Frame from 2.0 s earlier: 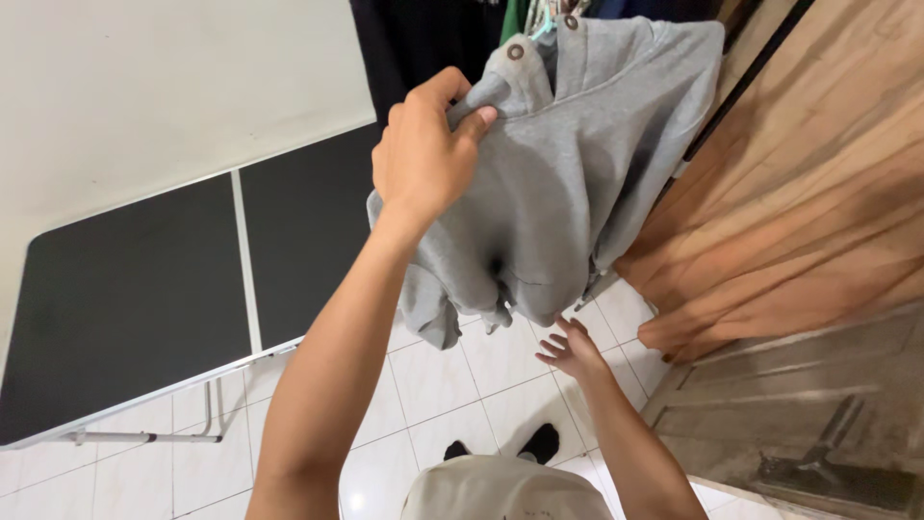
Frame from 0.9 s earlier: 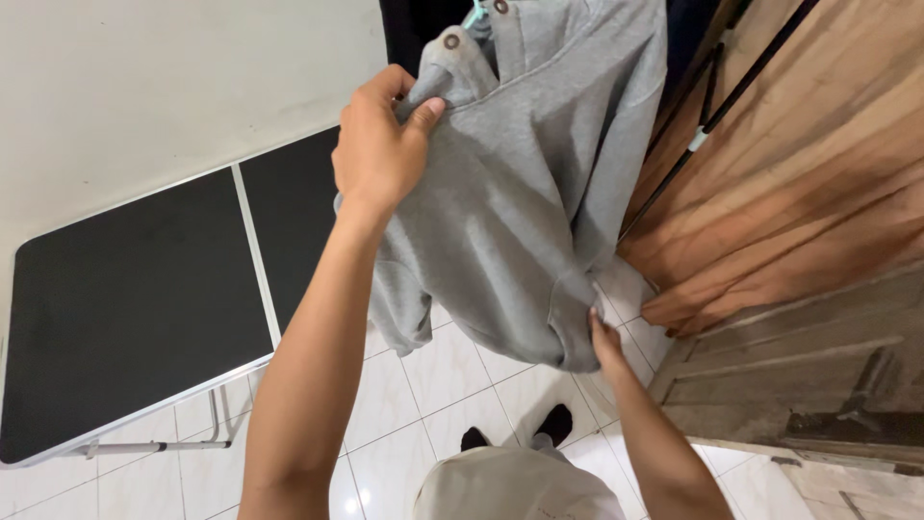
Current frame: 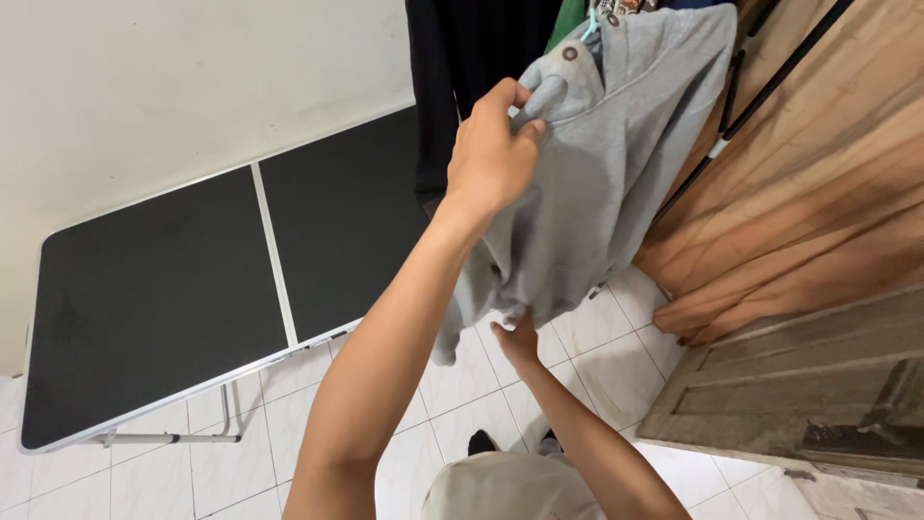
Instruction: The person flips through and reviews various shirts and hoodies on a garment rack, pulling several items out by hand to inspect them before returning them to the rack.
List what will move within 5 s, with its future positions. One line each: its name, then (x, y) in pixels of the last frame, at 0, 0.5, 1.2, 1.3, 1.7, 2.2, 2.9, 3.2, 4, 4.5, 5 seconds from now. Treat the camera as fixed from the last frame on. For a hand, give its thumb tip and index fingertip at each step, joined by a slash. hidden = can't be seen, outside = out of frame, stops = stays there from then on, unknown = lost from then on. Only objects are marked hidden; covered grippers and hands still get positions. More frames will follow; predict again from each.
gray hoodie on hanger: (577, 181) (567, 185) (550, 178) (548, 192) (544, 242) (566, 268) (516, 253) (497, 260) (498, 274) (503, 279) (511, 272)
left hand: (539, 122)/(525, 108) (523, 122)/(514, 116) (512, 130)/(493, 129) (517, 142)/(500, 138) (509, 195)/(498, 179) (459, 239)/(452, 234) (472, 219)/(450, 229) (446, 207)/(439, 195) (442, 232)/(438, 221) (460, 236)/(453, 225) (412, 276)/(394, 249)
right hand: (493, 325)/(517, 306) (565, 314)/(573, 302) (603, 259)/(602, 242) (632, 199)/(660, 166) (604, 170)/(607, 158) (625, 189)/(631, 176) (613, 216)/(647, 171) (633, 211)/(633, 210) (614, 213)/(613, 217) (580, 215)/(584, 203) (563, 207)/(576, 206)

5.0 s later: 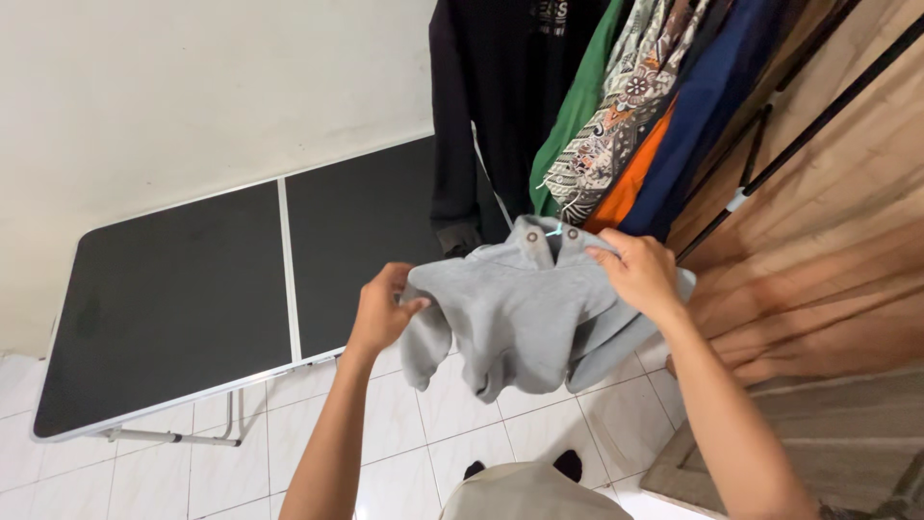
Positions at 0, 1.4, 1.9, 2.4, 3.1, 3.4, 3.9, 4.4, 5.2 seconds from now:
gray hoodie on hanger: (527, 306) (558, 280) (542, 245) (471, 196) (509, 106) (520, 118) (531, 109) (527, 85) (508, 60)
green shirt: (577, 108) (577, 108) (577, 108) outside outside outside outside outside outside
bunch of patterned batik shirts: (621, 113) (621, 113) (621, 113) outside outside outside outside outside outside
orange and black polo shirt: (635, 176) (635, 176) (635, 176) (686, 13) (721, 87) (741, 94) (699, 31) (680, 54) outside
navy blue shirt: (700, 116) (700, 116) (700, 116) outside (777, 37) (806, 26) outside outside outside
left hand: (429, 299)/(414, 270) (509, 246)/(493, 247) (487, 217)/(472, 221) (417, 142)/(405, 149) (458, 65)/(452, 70) (495, 80)/(481, 78) (524, 71)/(516, 64) (525, 28)/(525, 21) outside
right hand: (586, 248)/(600, 247) (598, 159)/(595, 149) (568, 62)/(559, 50) (642, 51)/(678, 17) (641, 142)/(645, 126) (631, 150)/(641, 139) (607, 5)/outside outside outside

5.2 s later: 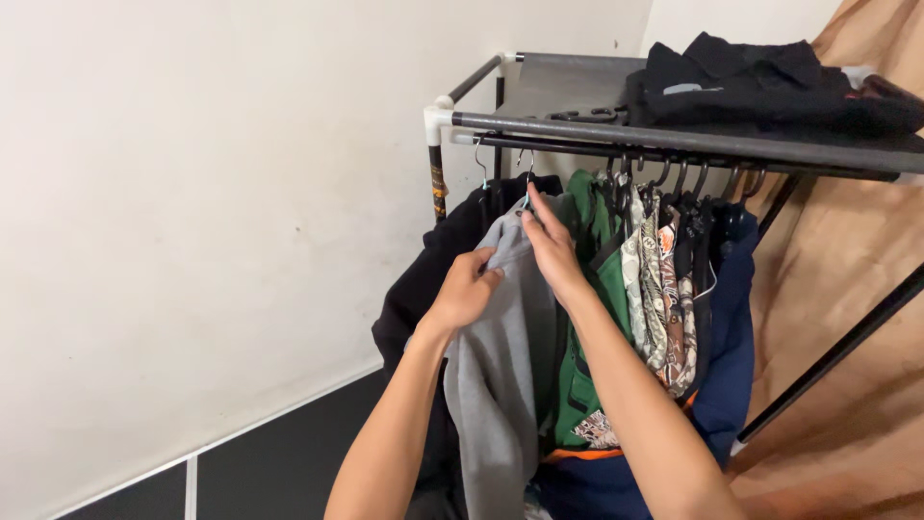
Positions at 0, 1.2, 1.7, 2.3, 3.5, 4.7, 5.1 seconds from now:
gray hoodie on hanger: (498, 354) (496, 352) (494, 352) (546, 334) (522, 336) (514, 328) (502, 322)
left hand: (501, 271)/(504, 261) (510, 245)/(507, 229) (487, 248)/(482, 257) (475, 290)/(466, 278) (508, 264)/(525, 263) (457, 404)/(452, 391) (395, 388)/(391, 386)
right hand: (525, 215)/(530, 185) (525, 210)/(526, 181) (501, 232)/(522, 188) (567, 265)/(571, 192) (534, 239)/(568, 205) (503, 368)/(511, 370) (506, 378)/(511, 370)

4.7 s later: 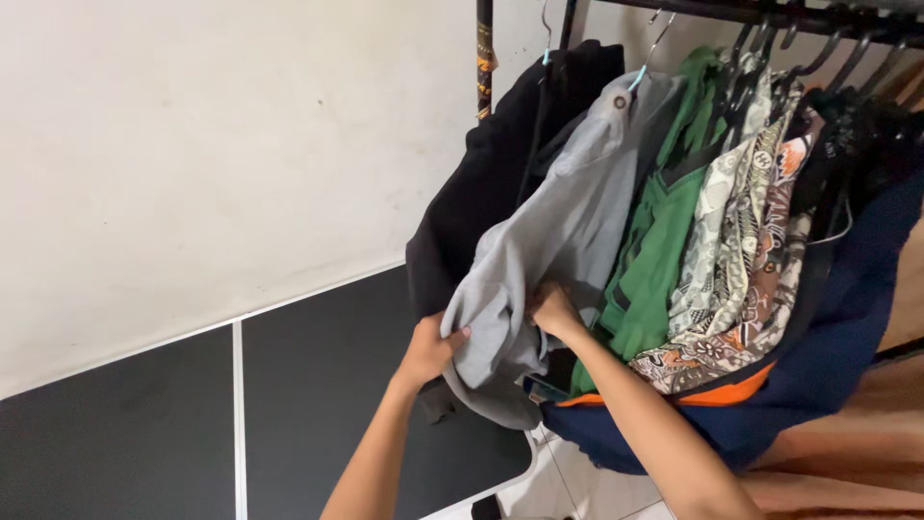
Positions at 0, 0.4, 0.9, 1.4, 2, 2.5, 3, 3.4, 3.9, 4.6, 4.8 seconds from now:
gray hoodie on hanger: (541, 253) (529, 244) (535, 252) (525, 267) (510, 264) stops
bunch of patterned batik shirts: (744, 238) (744, 238) (744, 238) (744, 238) (744, 238) (744, 238) (743, 264) (748, 324) (781, 359) stops
orange and black polo shirt: (751, 378) (751, 378) (751, 378) (751, 378) (751, 378) (751, 378) (825, 508) outside hidden hidden hidden
navy blue shirt: (837, 296) (837, 296) (837, 296) (837, 296) (837, 296) (790, 369) (854, 364) (890, 407) (871, 438) (861, 418) (849, 410)
left hand: (469, 329)/(465, 314) (403, 306)/(399, 303) (422, 327)/(400, 274) (430, 324)/(430, 284) (602, 303)/(613, 263) (830, 351)/(856, 312) (773, 331)/(778, 311) (814, 356)/(833, 324) outside outside (862, 433)/(890, 359)
right hand: (524, 293)/(532, 295) (526, 301)/(533, 294) (530, 314)/(540, 293) (535, 287)/(536, 263) (630, 240)/(651, 186) (830, 286)/(908, 242) outside outside (862, 439)/(885, 389) (804, 473)/(810, 451) (800, 514)/(799, 490)

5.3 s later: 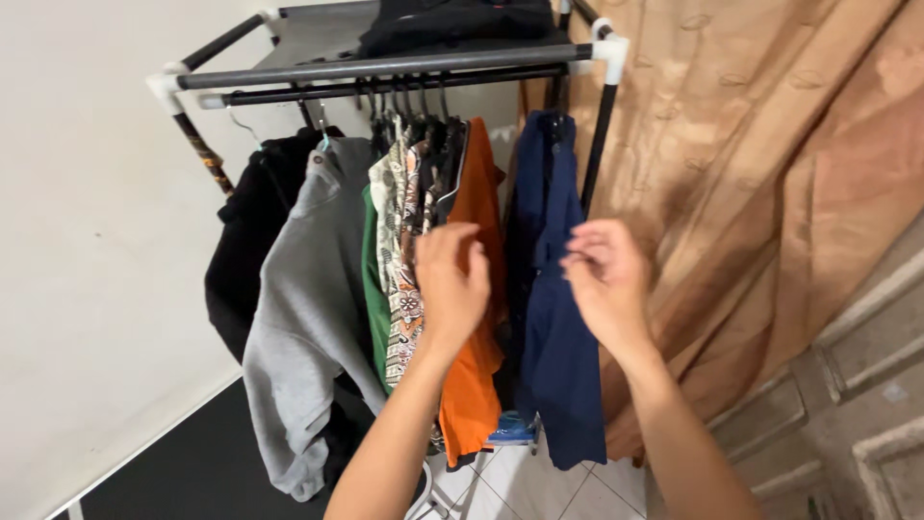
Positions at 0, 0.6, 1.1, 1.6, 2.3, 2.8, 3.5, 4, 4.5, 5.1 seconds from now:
bunch of patterned batik shirts: (404, 260) (403, 229) (406, 240) (410, 268) (418, 270) (426, 273) (430, 284) (435, 282) (482, 283) (468, 285)
orange and black polo shirt: (474, 311) (437, 312) (444, 314) (465, 285) (518, 266) (507, 257) stops
left hand: (475, 245)/(473, 228) (439, 259)/(438, 229) (432, 256)/(419, 242) (420, 245)/(408, 244) (422, 245)/(410, 240) (439, 246)/(429, 217) (415, 234)/(394, 212) (424, 234)/(419, 227) (484, 227)/(476, 223) (475, 223)/(446, 192)
right hand: (571, 258)/(578, 232) (455, 232)/(472, 204) (463, 244)/(476, 212) (492, 221)/(497, 215) (567, 222)/(580, 191) (452, 229)/(469, 201) (438, 221)/(451, 197) (440, 221)/(432, 204) (504, 211)/(490, 197) (481, 220)/(467, 201)

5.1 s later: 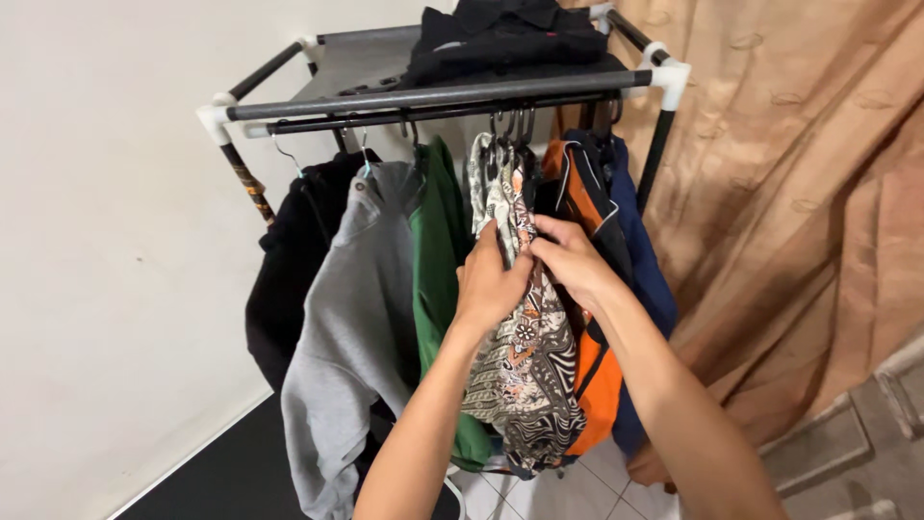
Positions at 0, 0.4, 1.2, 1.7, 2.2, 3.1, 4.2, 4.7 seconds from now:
green shirt: (437, 274) (437, 274) (424, 319) (425, 316) (425, 316) (430, 304) (452, 338) (421, 359)
bunch of patterned batik shirts: (520, 311) (478, 313) (479, 297) (492, 303) (491, 306) (483, 321) (495, 289) (487, 285)
left hand: (528, 247)/(494, 214) (491, 270)/(456, 224) (420, 401)/(413, 384) (471, 367)/(454, 352) (462, 341)/(462, 342) (439, 319)/(429, 318) (484, 389)/(475, 395) (413, 410)/(398, 412)
right hand: (529, 243)/(513, 223) (473, 246)/(463, 231) (485, 326)/(495, 268) (527, 336)/(527, 275) (501, 334)/(532, 274) (432, 308)/(427, 291) (452, 305)/(465, 301) (460, 310)/(468, 297)

